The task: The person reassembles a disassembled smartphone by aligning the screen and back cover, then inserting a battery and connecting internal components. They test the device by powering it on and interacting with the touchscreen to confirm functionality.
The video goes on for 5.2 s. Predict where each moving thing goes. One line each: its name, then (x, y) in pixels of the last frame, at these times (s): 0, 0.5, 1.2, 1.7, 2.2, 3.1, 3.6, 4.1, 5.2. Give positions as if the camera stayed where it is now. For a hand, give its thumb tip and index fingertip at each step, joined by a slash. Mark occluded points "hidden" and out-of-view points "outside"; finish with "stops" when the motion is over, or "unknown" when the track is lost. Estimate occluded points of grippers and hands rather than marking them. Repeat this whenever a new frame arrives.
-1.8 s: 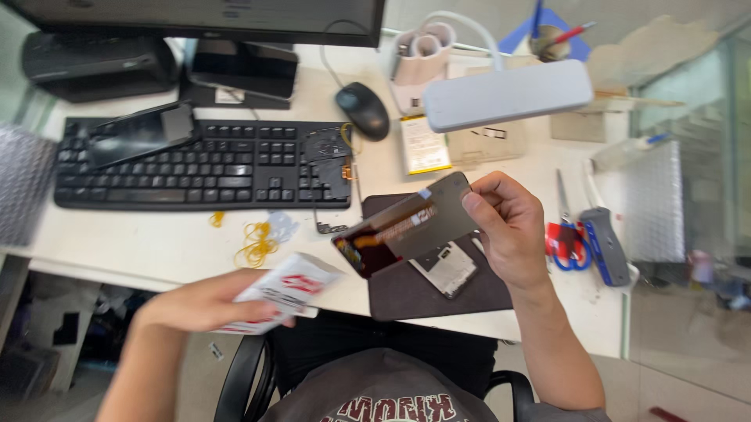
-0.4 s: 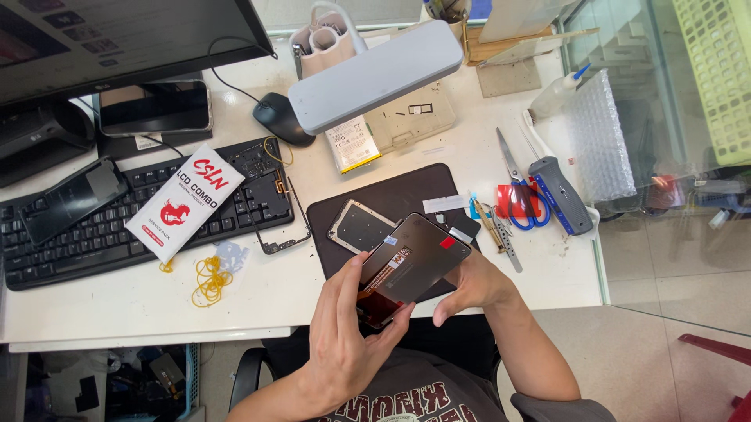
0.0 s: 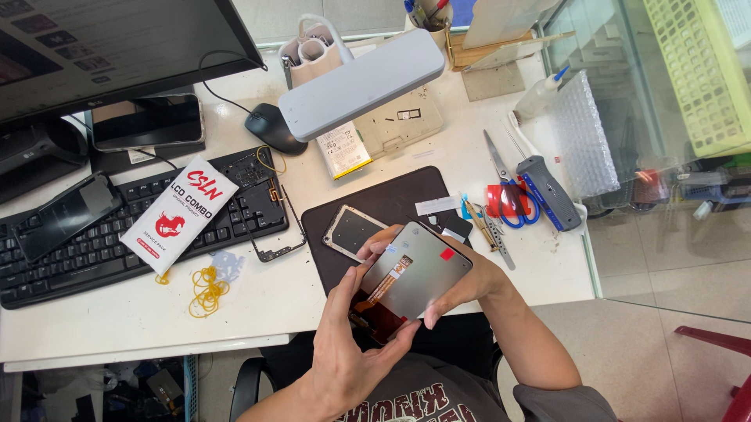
replacement phone screen: (406, 280) (458, 244) (478, 233) (413, 259) (403, 275) (374, 291) (378, 295) (371, 315) (340, 308)
phone chassis with circuit board: (358, 234) (358, 234) (349, 254) (322, 266) (323, 274) (323, 278) (319, 285) (316, 308) (304, 306)
left hand: (412, 322)/(346, 268) (360, 296)/(343, 219) (340, 291)/(337, 215) (328, 301)/(325, 234) (338, 311)/(332, 238) (362, 318)/(353, 247) (361, 327)/(353, 252) (359, 355)/(356, 273) (277, 290)/(337, 237)
right hand: (432, 324)/(380, 250) (481, 285)/(427, 213) (499, 266)/(451, 204) (416, 309)/(408, 236) (402, 322)/(395, 244) (366, 338)/(360, 255) (369, 350)/(364, 262) (367, 363)/(367, 273) (386, 335)/(388, 281)

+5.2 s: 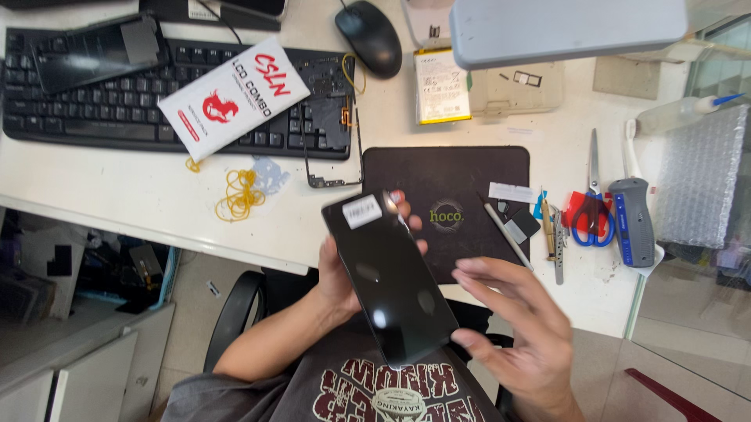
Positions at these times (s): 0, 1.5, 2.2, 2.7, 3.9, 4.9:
replacement phone screen: (388, 277) (393, 255) (396, 310) (397, 322) hidden (425, 310)
phone chassis with circuit board: (386, 279) (391, 257) (389, 304) (392, 316) (419, 275) hidden
left hand: (332, 236)/(402, 196) (341, 222)/(399, 191) (352, 339)/(416, 264) (357, 358)/(419, 280) (384, 269)/(395, 255) (400, 342)/(413, 330)
right hand: (447, 330)/(465, 273) (410, 329)/(408, 316) (410, 379)/(396, 369) (405, 397)/(385, 367) (461, 298)/(452, 277) (470, 368)/(475, 356)

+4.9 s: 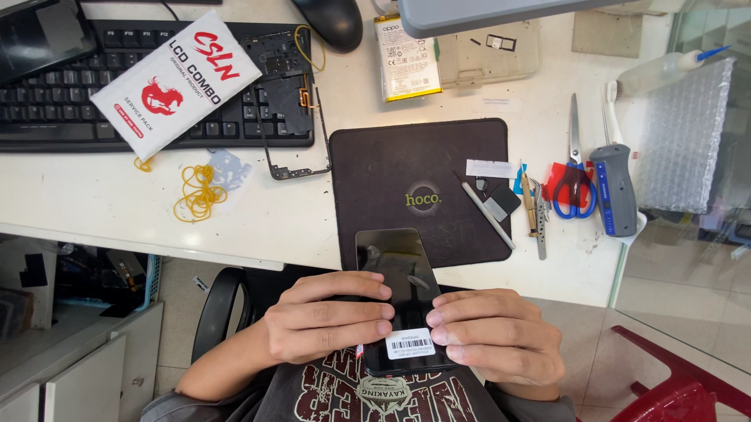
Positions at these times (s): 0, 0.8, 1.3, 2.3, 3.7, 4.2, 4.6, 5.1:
left hand: (377, 333)/(388, 321) (360, 243)/(428, 250) (364, 255)/(409, 244) (388, 269)/(406, 250) (385, 264)/(406, 252) (384, 265)/(399, 267) (389, 272)/(402, 270) (390, 276)/(403, 273)
right hand: (450, 356)/(455, 344) (441, 231)/(444, 202) (406, 266)/(401, 255) (409, 276)/(399, 264) (394, 273)/(392, 262) (395, 278)/(390, 270) (400, 281)/(395, 272) (403, 293)/(396, 278)

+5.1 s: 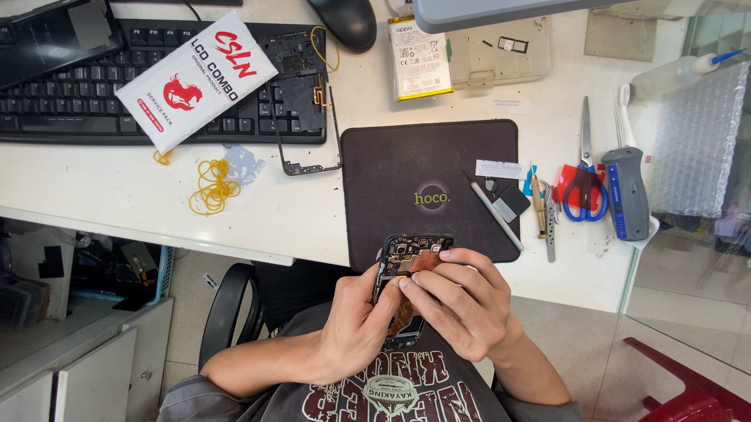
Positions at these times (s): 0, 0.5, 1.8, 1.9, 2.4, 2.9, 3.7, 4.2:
left hand: (399, 279)/(412, 277) (401, 281)/(410, 279) (404, 287)/(411, 284) (403, 287)/(413, 283) (403, 287)/(413, 278) (403, 289)/(410, 281) (401, 291)/(406, 286) (403, 295)/(406, 290)

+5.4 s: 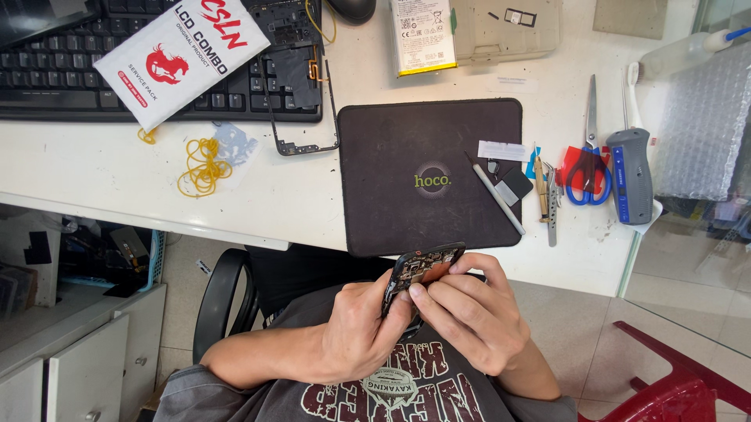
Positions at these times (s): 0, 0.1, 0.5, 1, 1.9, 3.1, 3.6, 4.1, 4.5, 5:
phone chassis with circuit board: (417, 282) (417, 285) (417, 283) (416, 285) (416, 300) (418, 322) (419, 327) (415, 321) (419, 317) (418, 308)
left hand: (408, 293)/(416, 282) (407, 294)/(418, 279) (407, 293)/(417, 273) (406, 293)/(415, 271) (408, 292)/(415, 292) (407, 310)/(418, 308) (411, 316)/(418, 318) (406, 301)/(415, 307) (406, 298)/(417, 307) (399, 292)/(407, 308)
right hand: (419, 304)/(413, 288) (417, 306)/(414, 291) (415, 304)/(415, 289) (423, 302)/(412, 287) (432, 278)/(414, 288) (436, 301)/(419, 311) (434, 307)/(414, 312) (441, 304)/(428, 301) (468, 291)/(464, 287) (421, 324)/(455, 232)

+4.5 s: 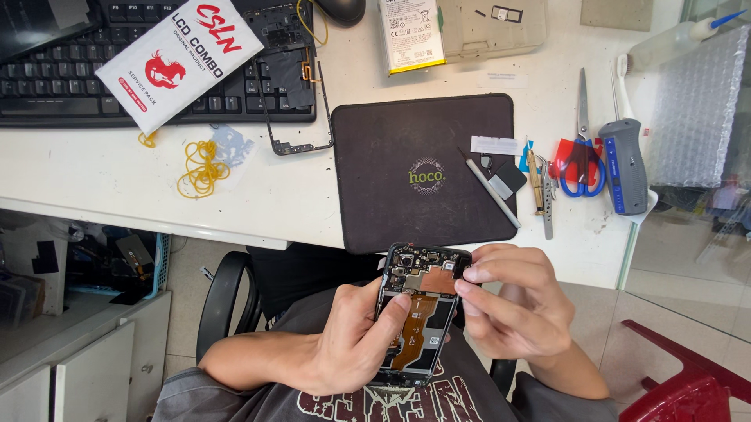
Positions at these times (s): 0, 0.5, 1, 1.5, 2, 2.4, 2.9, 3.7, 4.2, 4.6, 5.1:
phone chassis with circuit board: (418, 314) (416, 305) (416, 295) (414, 295) (414, 292) (417, 303) (406, 294) (411, 294) (416, 289) (414, 290) (412, 294)
left hand: (404, 296)/(416, 304) (398, 290)/(406, 306) (397, 281)/(407, 299) (394, 298)/(406, 291) (401, 304)/(411, 288) (409, 313)/(414, 285) (398, 302)/(411, 272) (406, 302)/(413, 287) (406, 308)/(413, 297) (401, 289)/(406, 300) (401, 288)/(407, 308)
right hand: (466, 287)/(462, 283) (421, 322)/(451, 228) (406, 301)/(409, 253) (403, 285)/(401, 265) (405, 282)/(403, 270) (412, 287)/(395, 258) (412, 291)/(404, 244) (406, 279)/(406, 258) (411, 276)/(406, 266) (410, 279)/(404, 269) (402, 313)/(399, 285)

